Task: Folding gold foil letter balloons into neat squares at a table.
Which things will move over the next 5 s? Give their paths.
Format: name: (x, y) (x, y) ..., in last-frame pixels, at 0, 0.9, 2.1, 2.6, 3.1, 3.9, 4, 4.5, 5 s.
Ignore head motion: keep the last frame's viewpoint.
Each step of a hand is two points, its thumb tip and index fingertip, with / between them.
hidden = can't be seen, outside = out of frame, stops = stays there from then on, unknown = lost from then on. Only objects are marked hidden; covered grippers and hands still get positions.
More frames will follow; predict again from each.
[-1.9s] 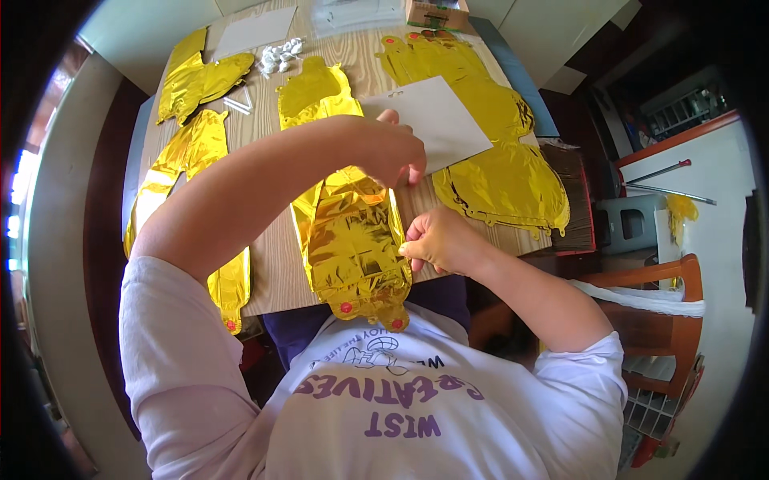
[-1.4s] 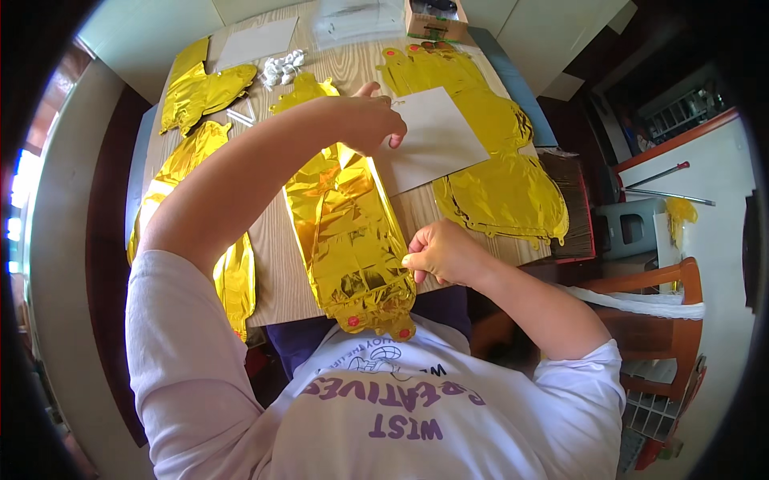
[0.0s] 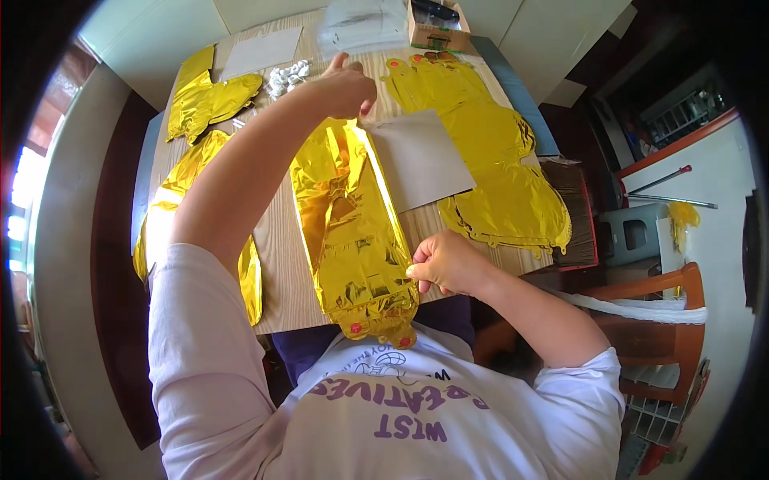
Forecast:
gold foil letter A balloon: (348, 206) (350, 215) (339, 190) (348, 211) (350, 211) (338, 227) (337, 234) (339, 243) (374, 283)
white cardboard sheet: (418, 160) (418, 160) (418, 160) (418, 160) (418, 160) (403, 221) (404, 227) (409, 249) (428, 237)
left hand: (352, 113)/(360, 113) (330, 261)/(321, 224) (394, 240)/(403, 221) (368, 167)/(375, 152) (336, 170)/(339, 134) (357, 312)/(336, 262) (349, 313)/(326, 265) (337, 335)/(339, 328) (337, 327)/(357, 325)
right hand: (409, 271)/(414, 275) (425, 261)/(424, 243) (423, 268)/(417, 246) (425, 268)/(417, 244) (424, 269)/(415, 245) (417, 269)/(404, 239) (427, 270)/(416, 239) (440, 299)/(421, 267) (452, 287)/(437, 270)

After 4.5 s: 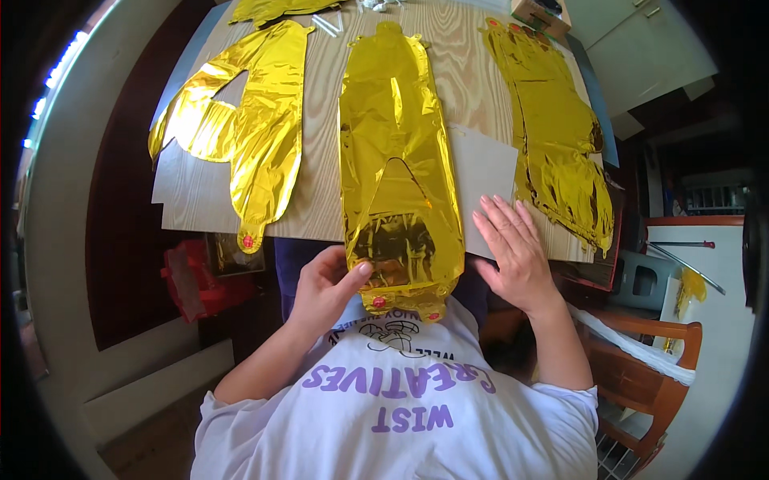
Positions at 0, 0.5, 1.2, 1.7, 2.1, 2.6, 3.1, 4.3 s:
gold foil letter A balloon: (396, 162) (440, 206) (432, 179) (435, 161) (447, 157) (444, 154) (445, 159) (436, 156)
white cardboard sheet: (481, 186) (502, 181) (380, 148) stops
left hand: (363, 263)/(364, 257) (380, 246)/(403, 250) (397, 263)/(405, 270) (405, 102)/(383, 115) (439, 92)/(442, 78) (444, 83)/(439, 68) (396, 109)/(395, 73) (392, 224)/(399, 174)
right hand: (482, 257)/(478, 215) (502, 247)/(493, 223) (494, 248)/(487, 215) (433, 257)/(428, 223) (432, 257)/(430, 223) (433, 255)/(428, 220) (450, 247)/(452, 209) (483, 118)/(475, 95)

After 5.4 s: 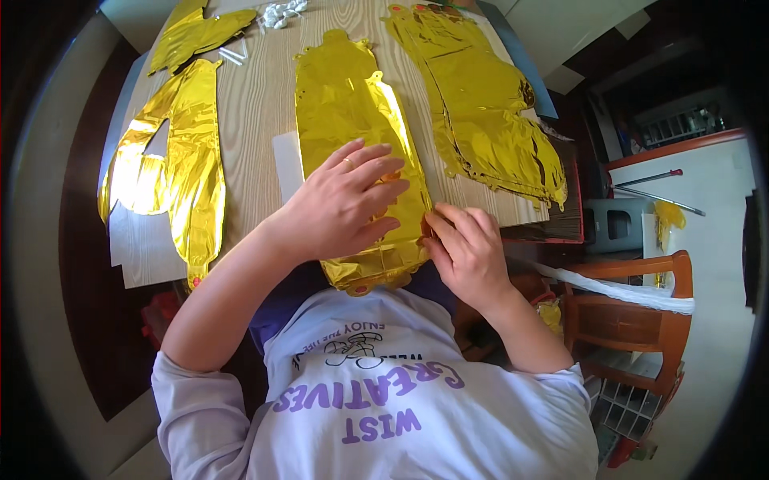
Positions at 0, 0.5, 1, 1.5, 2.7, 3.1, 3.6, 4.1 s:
gold foil letter A balloon: (354, 134) (366, 160) (365, 160) (353, 164) (345, 157) stops
left hand: (388, 225)/(395, 184) (334, 252)/(333, 203) (332, 253)/(329, 205) (327, 269)/(323, 232) (313, 265)/(318, 232) (318, 263)/(314, 230) (310, 262)/(311, 227) (303, 258)/(310, 237)
right hand: (433, 241)/(433, 218) (443, 258)/(442, 254) (431, 253)/(440, 260) (427, 255)/(424, 217) (417, 244)/(404, 212) (414, 244)/(405, 211) (415, 247)/(407, 209) (419, 240)/(409, 220)

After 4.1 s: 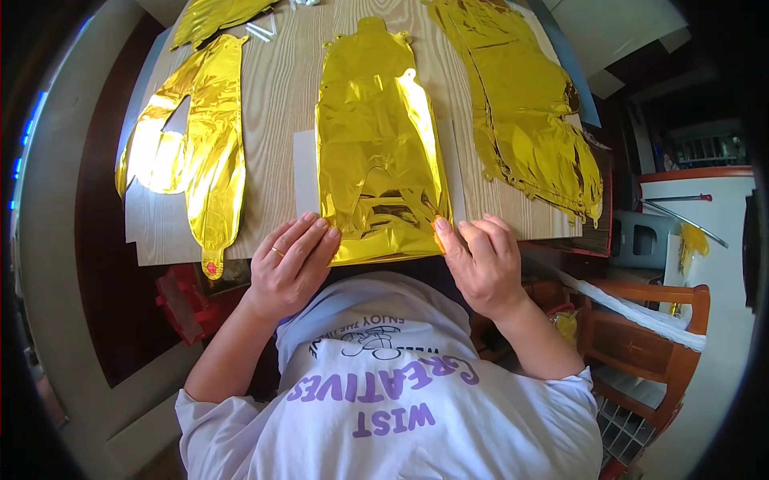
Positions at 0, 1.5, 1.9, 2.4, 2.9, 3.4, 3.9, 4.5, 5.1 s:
gold foil letter A balloon: (379, 146) (387, 121) (386, 119) (385, 111) (388, 125) (377, 119) (374, 133) (375, 142) (366, 144)
white cardboard sheet: (305, 174) (305, 174) (305, 174) (305, 174) (305, 174) (305, 174) (305, 174) (444, 168) (442, 103)
left hand: (325, 250)/(333, 230) (322, 237)/(342, 203) (349, 208)/(363, 180) (422, 220)/(451, 183) (383, 72)/(390, 27) (387, 260)/(373, 170) (362, 255)/(383, 217) (347, 256)/(369, 228) (345, 253)/(359, 225)
right hand: (449, 243)/(441, 222) (370, 271)/(364, 214) (367, 271)/(351, 220) (368, 267)/(347, 224) (366, 269)/(347, 221) (404, 239)/(386, 196) (442, 118)/(445, 99) (438, 119)/(455, 117) (475, 71)/(476, 83)

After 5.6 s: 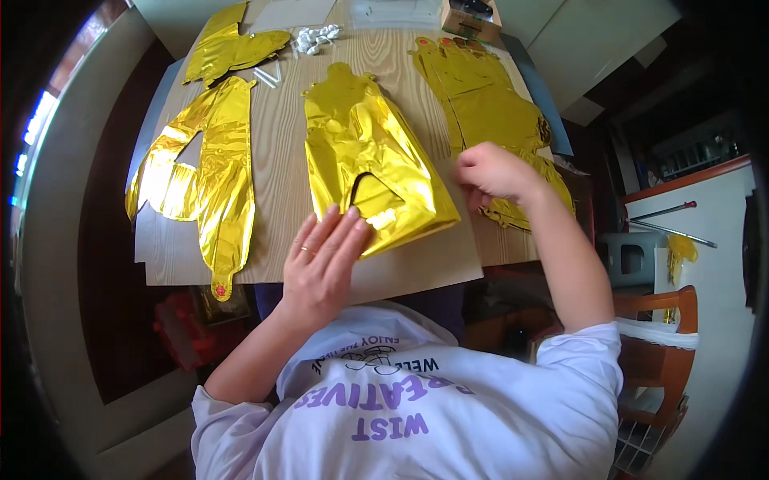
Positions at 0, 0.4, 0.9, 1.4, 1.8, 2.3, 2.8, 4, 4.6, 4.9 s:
gold foil letter A balloon: (370, 166) (387, 187) (386, 159) (358, 179) (366, 171) (374, 160) (369, 155) (390, 209) (378, 269) (385, 281)
white cardboard sheet: (421, 258) (388, 306) (363, 263) (355, 297) (358, 288) (360, 268) (373, 265) (384, 321) (383, 381) (388, 385)
left hand: (347, 254)/(359, 222) (362, 309)/(360, 248) (339, 252)/(329, 188) (334, 232)/(315, 172) (318, 238)/(307, 192) (337, 227)/(323, 179) (362, 225)/(361, 175) (327, 279)/(311, 225) (341, 291)/(307, 228) (336, 305)/(306, 231)
right hand: (456, 175)/(463, 185) (420, 250)/(426, 208) (391, 259)/(380, 209) (382, 289)/(360, 241) (385, 283)/(365, 232) (385, 269)/(368, 221) (397, 222)/(406, 164) (437, 291)/(428, 274) (456, 305)/(439, 285) (443, 283)/(451, 237)

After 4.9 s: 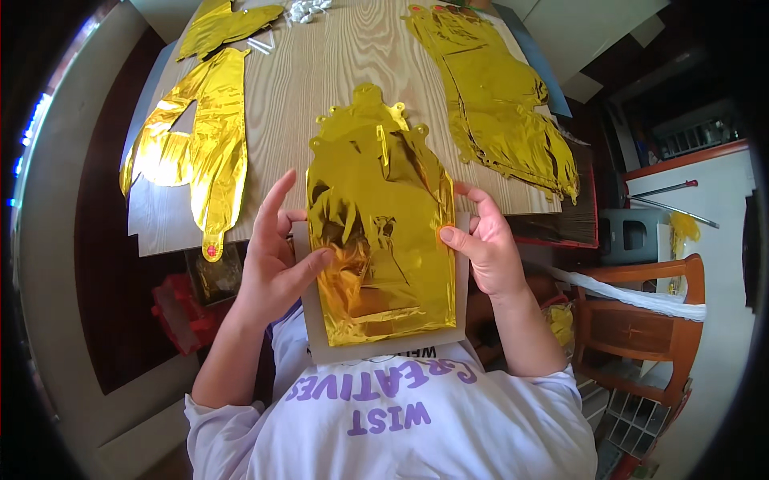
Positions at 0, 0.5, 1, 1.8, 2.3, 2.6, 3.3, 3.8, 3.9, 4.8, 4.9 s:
gold foil letter A balloon: (381, 228) (384, 257) (386, 287) (382, 186) (394, 186) (392, 187) (387, 188) (395, 185) (396, 183) (393, 176) (392, 175)
white cardboard sheet: (389, 346) (387, 357) (383, 358) (391, 245) (388, 256) (384, 257) (386, 254) (387, 255) (387, 254) (389, 246) (388, 245)
left hand: (330, 255)/(297, 177) (323, 263)/(323, 218) (314, 259)/(312, 237) (327, 167)/(304, 152) (381, 202)/(374, 139) (380, 203)/(377, 139) (369, 185)/(361, 125) (387, 189)/(387, 129) (388, 190)/(387, 128) (396, 206)/(378, 136) (396, 206)/(377, 137)
right hand: (443, 229)/(449, 185) (456, 254)/(450, 216) (460, 256)/(454, 237) (418, 144)/(430, 146) (467, 214)/(485, 234) (440, 225)/(440, 248) (443, 223)/(442, 233) (447, 224)/(444, 233) (451, 223)/(447, 231) stops

